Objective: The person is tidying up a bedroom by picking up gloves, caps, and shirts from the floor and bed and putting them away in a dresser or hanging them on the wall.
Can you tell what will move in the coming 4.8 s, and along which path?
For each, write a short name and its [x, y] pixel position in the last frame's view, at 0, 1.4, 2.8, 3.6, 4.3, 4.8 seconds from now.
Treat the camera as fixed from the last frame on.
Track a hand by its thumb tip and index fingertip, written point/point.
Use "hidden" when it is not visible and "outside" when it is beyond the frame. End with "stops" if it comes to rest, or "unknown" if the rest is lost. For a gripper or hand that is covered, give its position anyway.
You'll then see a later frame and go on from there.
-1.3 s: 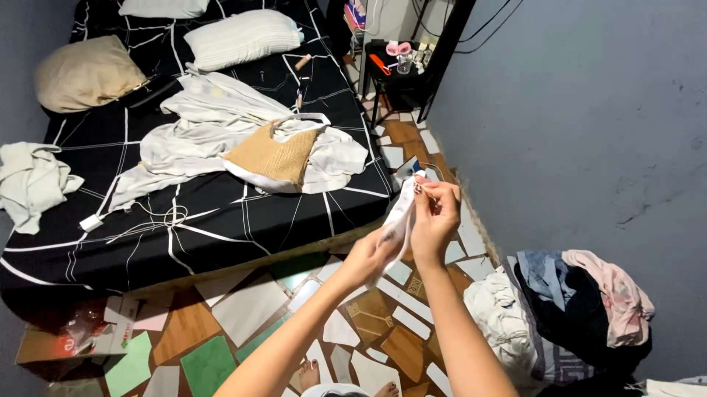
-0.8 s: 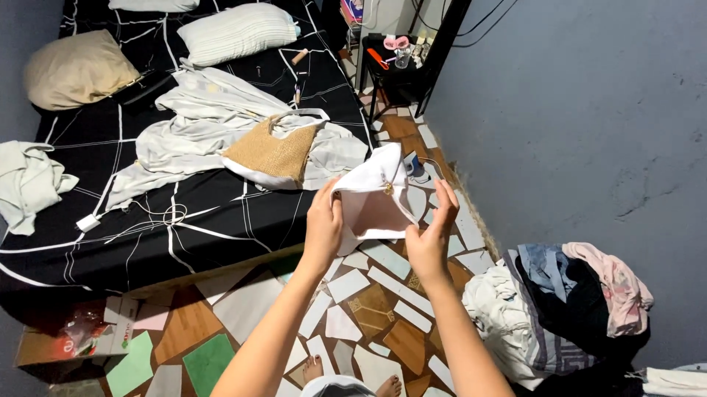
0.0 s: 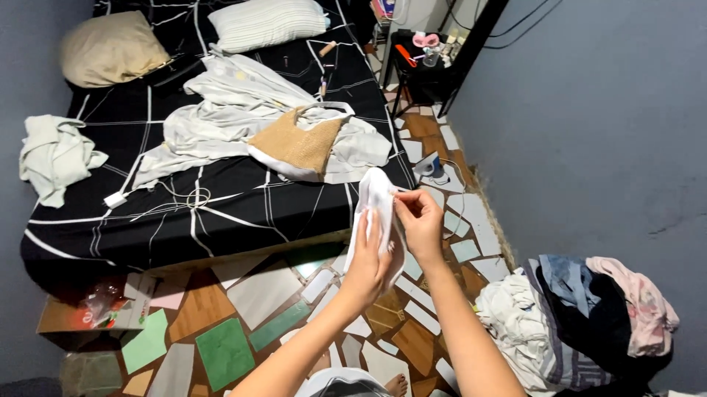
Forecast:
white zip pouch: [377, 221] [327, 228] [330, 136] [339, 96] [359, 81] [366, 82]
tan woven bag with white strap: [296, 144] [296, 144] [296, 144] [296, 144] [297, 161] [296, 135]
left hand: [383, 249]/[375, 211] [284, 208]/[281, 211] [293, 148]/[305, 146] [307, 112]/[324, 119] [335, 132]/[332, 128] [317, 118]/[315, 117]
right hand: [394, 201]/[396, 197] [377, 210]/[370, 209] [357, 136]/[354, 132] [357, 86]/[359, 86] [371, 77]/[374, 71] [373, 76]/[372, 60]

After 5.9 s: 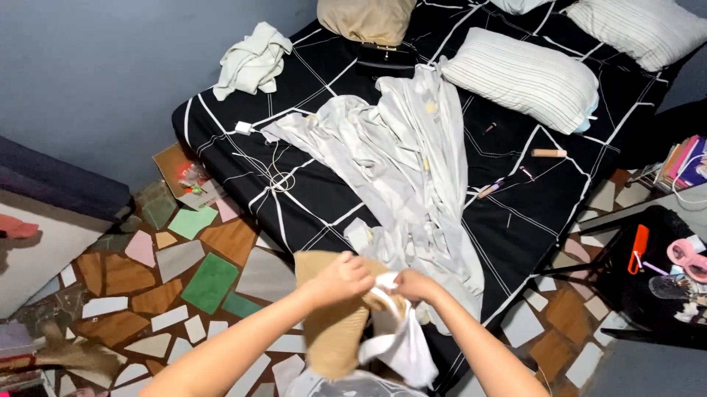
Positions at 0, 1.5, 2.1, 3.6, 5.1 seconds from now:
white zip pouch: [409, 347] [433, 248] [489, 220] [510, 157] [483, 262]
tan woven bag with white strap: [337, 314] [373, 273] [328, 152] [451, 233] [430, 237]
left hand: [364, 287]/[362, 282] [320, 290]/[316, 285] [330, 198]/[331, 182] [411, 163]/[407, 169] [402, 240]/[390, 208]
right hand: [387, 293]/[395, 296] [438, 273]/[440, 263] [476, 265]/[476, 248] [522, 204]/[525, 201] [484, 226]/[486, 225]

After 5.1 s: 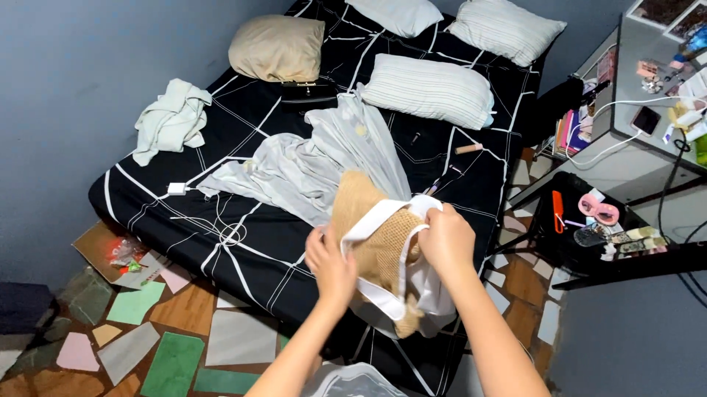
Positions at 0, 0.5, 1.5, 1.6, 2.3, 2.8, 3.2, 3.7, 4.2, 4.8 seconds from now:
white zip pouch: [433, 259] [444, 260] [420, 276] [406, 263] hidden hidden hidden [366, 321] [333, 284] [299, 314]
tan woven bag with white strap: [381, 248] [384, 249] [329, 260] [336, 259] [391, 283] [340, 305] [317, 337] [348, 316] [301, 274] [321, 316]
left hand: [356, 258]/[338, 229] [345, 246]/[344, 234] [361, 200]/[362, 200] [381, 211]/[383, 204] [415, 233]/[415, 224] [380, 225]/[367, 218] [363, 318]/[314, 250] [296, 254]/[328, 241] [284, 235]/[308, 224] [293, 253]/[246, 217]
right hand: [426, 226]/[427, 225] [441, 232]/[445, 232] [449, 302]/[457, 309] [424, 284]/[422, 281] [376, 240]/[363, 226] [367, 261]/[352, 261] [371, 250]/[333, 251] [364, 278]/[353, 255] [342, 259]/[353, 246] [343, 260]/[336, 257]

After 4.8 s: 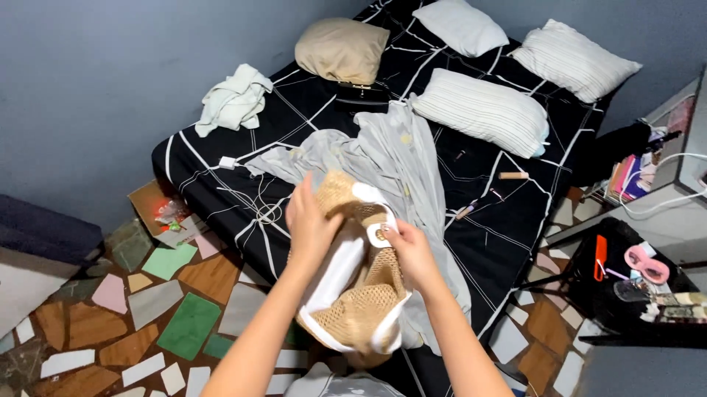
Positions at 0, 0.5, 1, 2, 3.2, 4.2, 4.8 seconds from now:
white zip pouch: [337, 270] [384, 275] [396, 249] hidden hidden hidden hidden
tan woven bag with white strap: [356, 276] [394, 269] [389, 236] [365, 228] [238, 226] [149, 213] [121, 148]
left hand: [340, 216]/[308, 176] [377, 268]/[370, 265] [373, 203]/[381, 198] [339, 199]/[352, 189] [187, 196]/[196, 183] [192, 240]/[144, 229] [182, 224]/[170, 218]
right hand: [383, 231]/[376, 228] [403, 224]/[392, 220] [417, 225]/[421, 223] [375, 244]/[375, 230] [359, 253]/[351, 240] [30, 121]/outside outside

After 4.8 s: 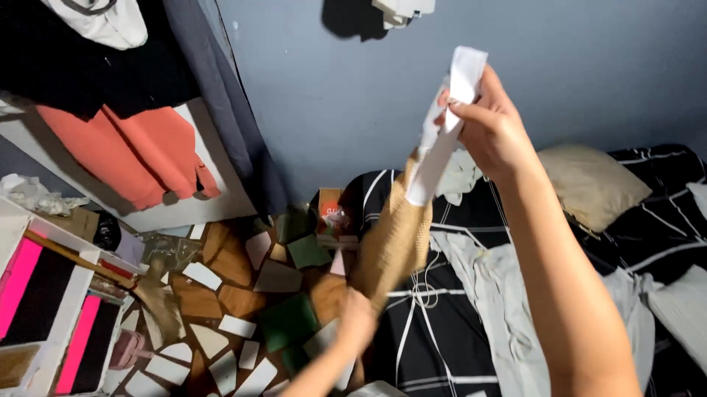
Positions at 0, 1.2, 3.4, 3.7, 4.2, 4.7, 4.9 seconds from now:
tan woven bag with white strap: [392, 243] [385, 182] hidden [468, 10] [486, 17] [483, 29] [476, 33]
left hand: [365, 304]/[359, 290] [358, 172]/[349, 151] outside outside outside outside outside
right hand: [453, 109]/[456, 65] [469, 23]/outside unknown

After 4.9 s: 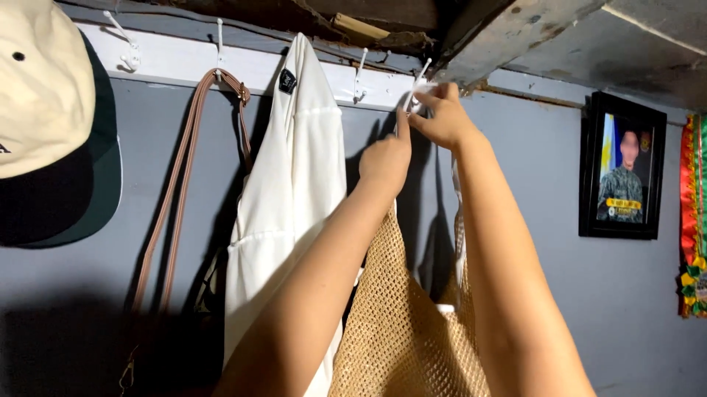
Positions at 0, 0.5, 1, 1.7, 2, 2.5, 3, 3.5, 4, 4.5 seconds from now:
tan woven bag with white strap: [407, 336] [409, 304] [405, 284] [408, 327] stops
white short-sleeved shirt: [287, 221] [287, 221] [287, 221] [287, 221] [292, 233] [291, 231] [246, 352] outside outside outside
left hand: [396, 153]/[396, 107] [401, 160]/[385, 114] [380, 151]/[374, 135] [302, 126]/[273, 96] [269, 139]/[261, 141] [224, 105]/[220, 102] [154, 189]/[142, 180] outside outside outside
right hand: [410, 116]/[416, 93] [427, 118]/[432, 100] [433, 127]/[429, 109] [323, 112]/[332, 70] [314, 119]/[302, 90] [342, 102]/[350, 85] [331, 223]/[334, 210] [355, 302]/[349, 307] outside outside

